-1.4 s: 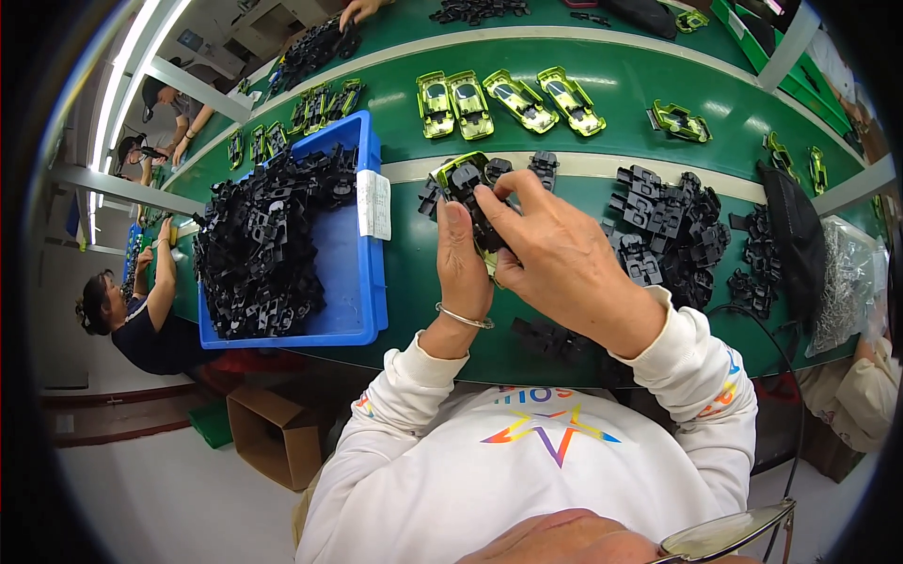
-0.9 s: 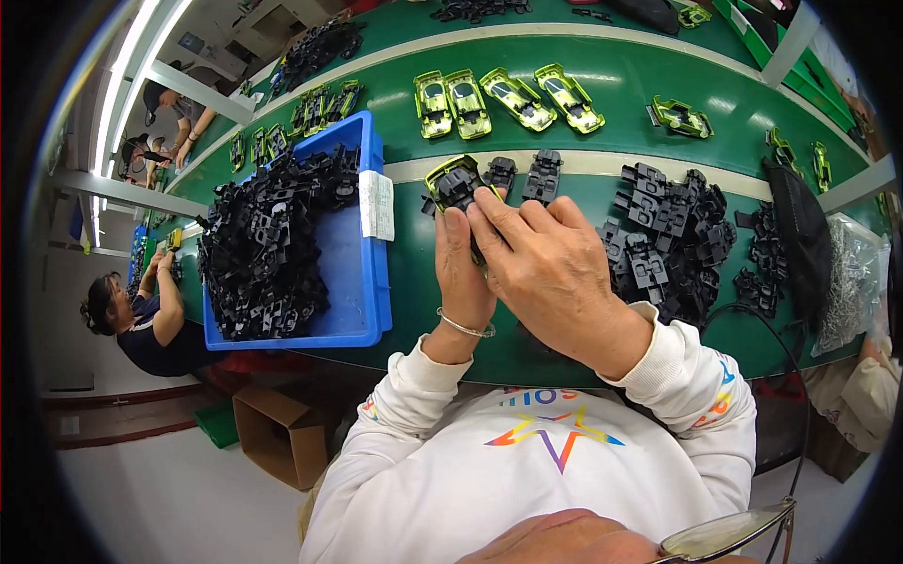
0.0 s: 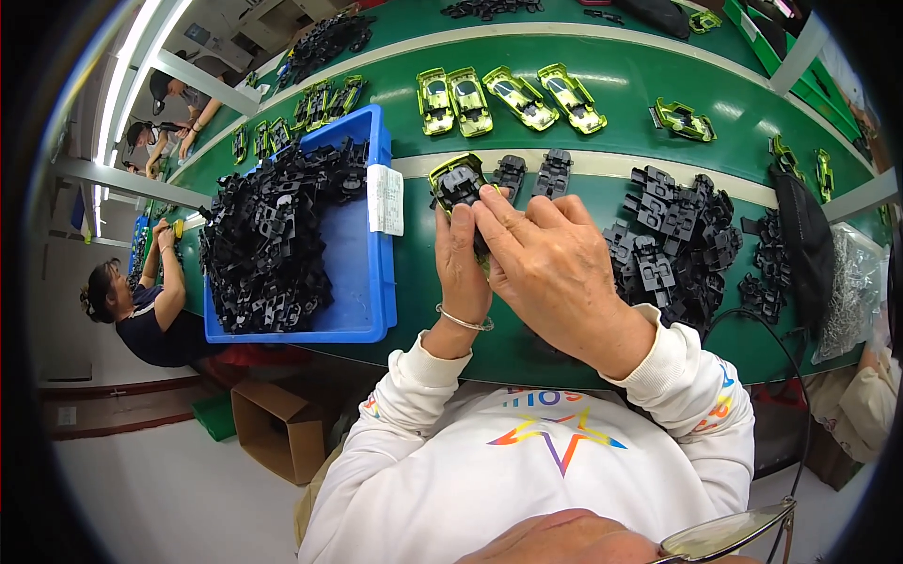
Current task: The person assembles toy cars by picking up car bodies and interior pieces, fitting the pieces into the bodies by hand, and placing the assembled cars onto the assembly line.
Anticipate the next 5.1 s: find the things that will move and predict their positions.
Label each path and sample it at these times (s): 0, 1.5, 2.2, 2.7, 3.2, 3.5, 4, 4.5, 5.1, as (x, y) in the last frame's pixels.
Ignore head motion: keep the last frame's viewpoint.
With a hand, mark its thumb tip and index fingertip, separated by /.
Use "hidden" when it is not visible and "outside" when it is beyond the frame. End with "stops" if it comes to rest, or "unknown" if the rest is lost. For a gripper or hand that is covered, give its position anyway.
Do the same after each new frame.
lime green toy car body: (464, 200) (484, 213) (470, 182) (338, 71) (371, 82) (343, 94) stops
black plastic interior piece: (460, 190) (478, 199) (462, 167) (332, 66) (371, 78) (343, 92) stops
lime green toy car body: (435, 102) (435, 102) (435, 102) (435, 102) (435, 102) (435, 102) (438, 71) (430, 52) (748, 197)
lime green toy car body: (470, 102) (470, 102) (470, 102) (470, 102) (470, 102) (470, 102) (470, 102) (448, 58) (723, 201)
lime green toy car body: (571, 99) (571, 99) (571, 99) (571, 99) (571, 99) (571, 99) (549, 80) (700, 120) (739, 135)
left hand: (444, 207)/(496, 194) (485, 209)/(469, 167) (490, 183)/(480, 164) (368, 72)/(349, 71) (363, 90)/(351, 92) (448, 70)/(406, 70) (437, 102)/(422, 94) (368, 72)/(372, 73) (690, 170)/(688, 163)
right hand: (507, 251)/(488, 205) (499, 210)/(486, 207) (498, 194)/(488, 190) (528, 147)/(526, 135) (570, 179)/(567, 165) (532, 170)/(527, 139) (556, 132)/(554, 120) (708, 148)/(700, 146) (748, 177)/(738, 169)

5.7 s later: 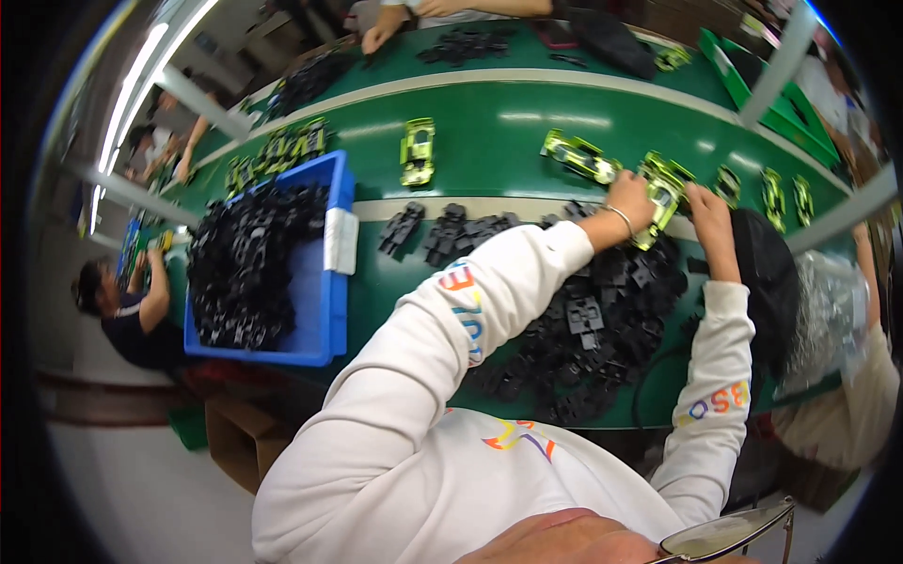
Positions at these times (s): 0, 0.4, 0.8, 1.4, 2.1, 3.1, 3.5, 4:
lime green toy car body: (659, 199) (625, 198) stops
lime green toy car body: (666, 190) (621, 178) stops
lime green toy car body: (418, 151) (418, 151) (409, 156) (414, 218) (403, 249) (404, 243) (401, 248) (419, 260)
lime green toy car body: (672, 170) (671, 172) (646, 180) stops
black plastic interior piece: (487, 233) (487, 233) (487, 233) (493, 231) (404, 239) (410, 235) (403, 238) (421, 247)
left hand: (645, 201)/(639, 185) (488, 115)/(474, 94) (433, 148)/(403, 145) (409, 177)/(427, 178) (377, 232)/(417, 210) (398, 232)/(422, 211) (416, 238)/(418, 209) (423, 248)/(413, 199)
right hand: (686, 184)/(683, 200) (667, 179)/(674, 170) (515, 230)/(513, 203) (513, 243)/(491, 241) (425, 272)/(417, 219) (451, 277)/(432, 231) (450, 271)/(432, 229) (437, 247)/(439, 270)

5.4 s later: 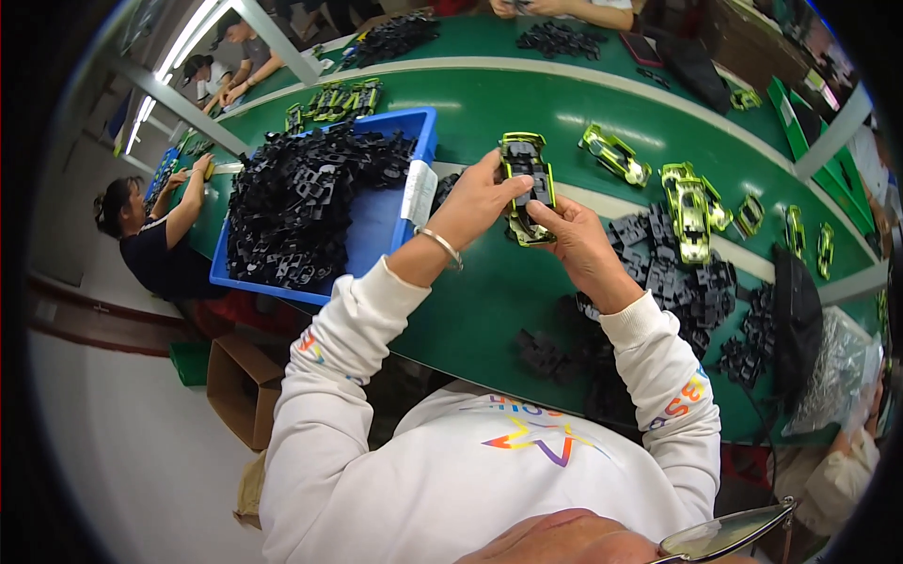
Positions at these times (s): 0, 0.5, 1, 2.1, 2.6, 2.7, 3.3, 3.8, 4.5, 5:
lime green toy car body: (690, 219) (690, 219) (690, 219) (690, 219) (690, 219) (690, 219) (690, 219) (690, 219) (690, 219) (675, 195)
lime green toy car body: (529, 188) (458, 97) stops
lime green toy car body: (615, 155) (615, 155) (615, 155) (546, 169) (536, 214) (536, 213) (544, 224) (529, 205) (545, 172) (521, 94)
black plastic interior piece: (528, 176) (458, 94) (450, 89) stops
black plastic interior piece: (518, 178) (518, 178) (536, 189) (585, 208) (537, 204) (535, 202) (543, 208) (528, 194) (546, 162) (521, 89)
left hand: (533, 180)/(532, 167) (457, 91)/(452, 91) (525, 99)/(508, 104) (522, 143)/(551, 145) (503, 180)/(545, 182) (501, 182)/(543, 186) (550, 223)/(551, 201) (532, 193)/(516, 153) (533, 168)/(541, 170) (519, 94)/(512, 93)
right hand: (535, 202)/(525, 203) (576, 227)/(572, 214) (538, 243)/(549, 224) (581, 242)/(602, 195) (541, 244)/(568, 196) (539, 245)/(565, 194) (559, 273)/(566, 222) (550, 229)/(558, 215) (548, 202)/(539, 200) (681, 227)/(698, 189)

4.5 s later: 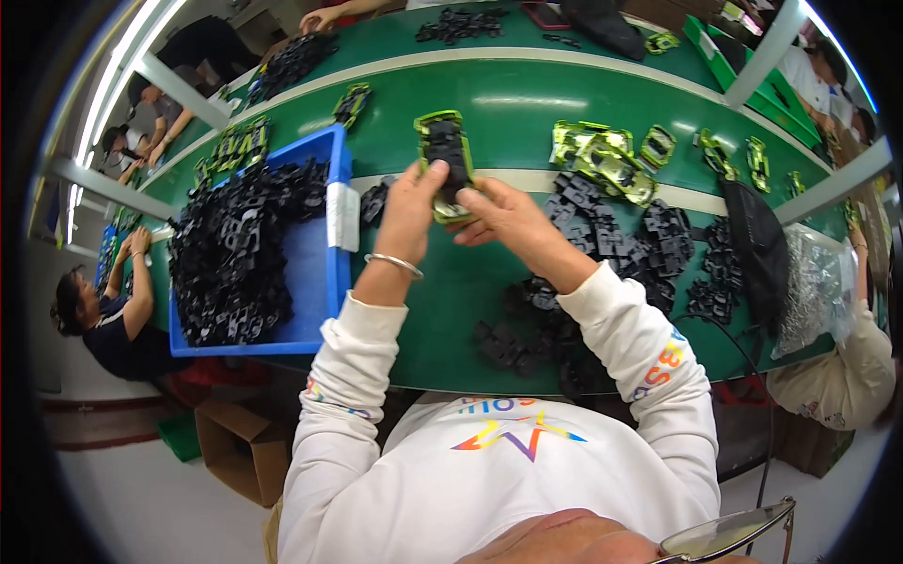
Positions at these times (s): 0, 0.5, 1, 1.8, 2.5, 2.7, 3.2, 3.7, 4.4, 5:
lime green toy car body: (617, 169) (596, 152) (588, 154) (401, 234) (410, 233) (422, 232) (417, 231) (435, 231) (450, 205) (437, 155)
lime green toy car body: (446, 166) (419, 93) (400, 100) (363, 100) stops
black plastic interior piece: (446, 155) (418, 90) (401, 97) (367, 98) stops
black plastic interior piece: hidden (459, 193) (459, 193) (459, 193) (448, 194) (419, 229) (413, 222) (430, 218) (446, 193) (433, 140)
left hand: (441, 162)/(451, 162) (420, 91)/(414, 91) (402, 94)/(378, 90) (371, 227)/(406, 211) (372, 222)/(421, 202) (381, 221)/(428, 199) (379, 221)/(430, 193) (407, 220)/(449, 211) (438, 187)/(450, 169) (434, 142)/(439, 142)
right hand: (461, 194)/(455, 193) (609, 183)/(618, 141) (617, 180)/(622, 133) (481, 199)/(497, 166) (473, 232)/(470, 185) (452, 268)/(438, 218) (444, 269)/(437, 210) (464, 269)/(454, 216) (461, 208)/(461, 231) (499, 176)/(493, 169)

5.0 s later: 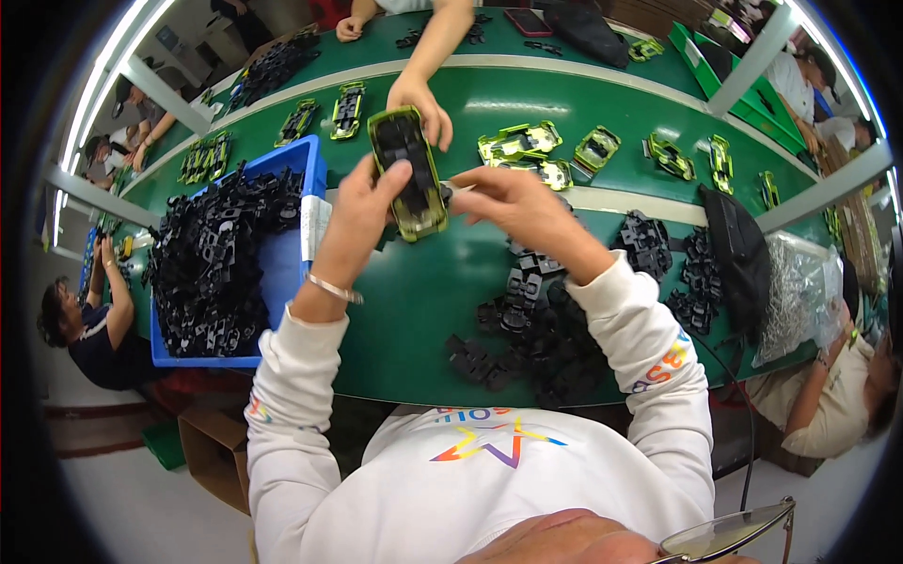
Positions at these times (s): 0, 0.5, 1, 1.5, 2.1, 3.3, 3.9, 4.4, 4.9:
lime green toy car body: (408, 173) (413, 111) (390, 106) (345, 115) stops
lime green toy car body: (536, 172) (536, 177) (522, 165) (411, 214) (382, 259) (407, 242) (418, 244) (415, 233) (416, 209)
black plastic interior piece: (404, 158) (412, 106) (390, 98) (340, 113) stops
black plastic interior piece: hidden (433, 212) (433, 212) (442, 218) (454, 226) (407, 232) (410, 233) (411, 221) (409, 194)
left hand: (405, 159)/(411, 158) (403, 106)/(392, 113) (402, 93)/(375, 86) (388, 212)/(412, 188) (349, 241)/(389, 227) (369, 231)/(423, 213) (410, 228)/(429, 216) (408, 211)/(421, 188) (416, 218)/(420, 205)
right hand: (469, 193)/(464, 185) (545, 198)/(548, 158) (540, 186)/(546, 149) (425, 242)/(442, 202) (472, 256)/(473, 230) (438, 272)/(426, 227) (451, 268)/(428, 220) (430, 240)/(432, 251) (426, 224)/(427, 233)

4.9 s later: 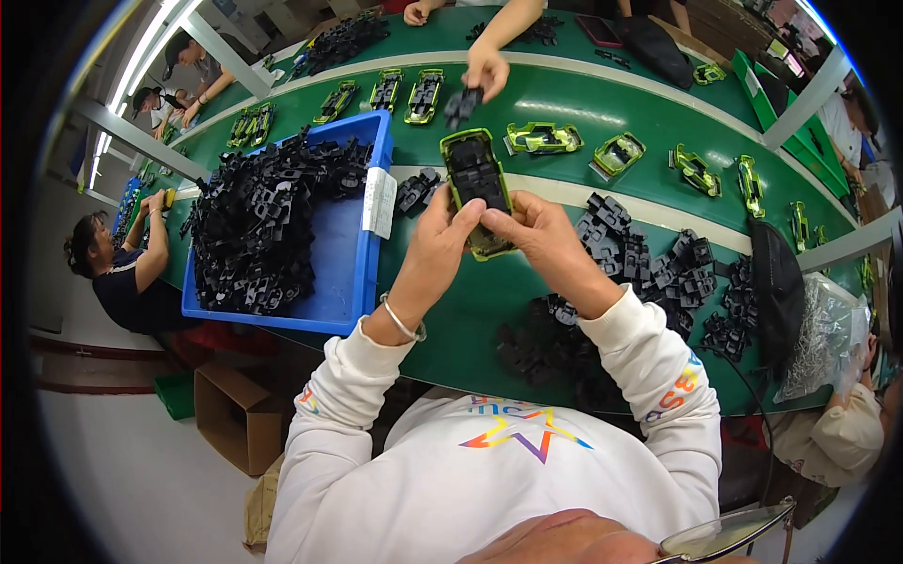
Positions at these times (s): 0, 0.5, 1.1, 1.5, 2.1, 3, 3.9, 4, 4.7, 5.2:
lime green toy car body: (480, 193) (452, 143) (469, 100) (447, 95) stops
lime green toy car body: (545, 140) (545, 140) (517, 137) (506, 103) (429, 215) (458, 219) (478, 214) (479, 214) (489, 197) (510, 108)
lime green toy car body: (617, 155) (617, 155) (617, 155) (617, 155) (617, 155) (617, 155) (617, 155) (617, 155) (617, 155) (573, 143)
black plastic interior piece: (476, 178) (453, 134) (470, 96) (449, 94) stops
black plastic interior piece: hidden (491, 198) (491, 198) (491, 198) (498, 193) (466, 212) (483, 204) (483, 204) (486, 183) (504, 105)
left hand: (477, 203)/(480, 191) (452, 146)/(453, 147) (466, 99)/(458, 107) (484, 79)/(500, 95) (401, 181)/(443, 178) (429, 210)/(478, 200) (489, 212)/(493, 185) (488, 212)/(494, 185) (486, 177)/(484, 157) (513, 102)/(501, 107)
right hand: (485, 210)/(483, 219) (532, 176)/(531, 157) (547, 160)/(526, 122) (506, 126)/(531, 105) (506, 219)/(509, 174) (494, 260)/(487, 203) (519, 260)/(507, 210) (519, 259)/(508, 210) (499, 196)/(495, 216) (570, 152)/(566, 127)

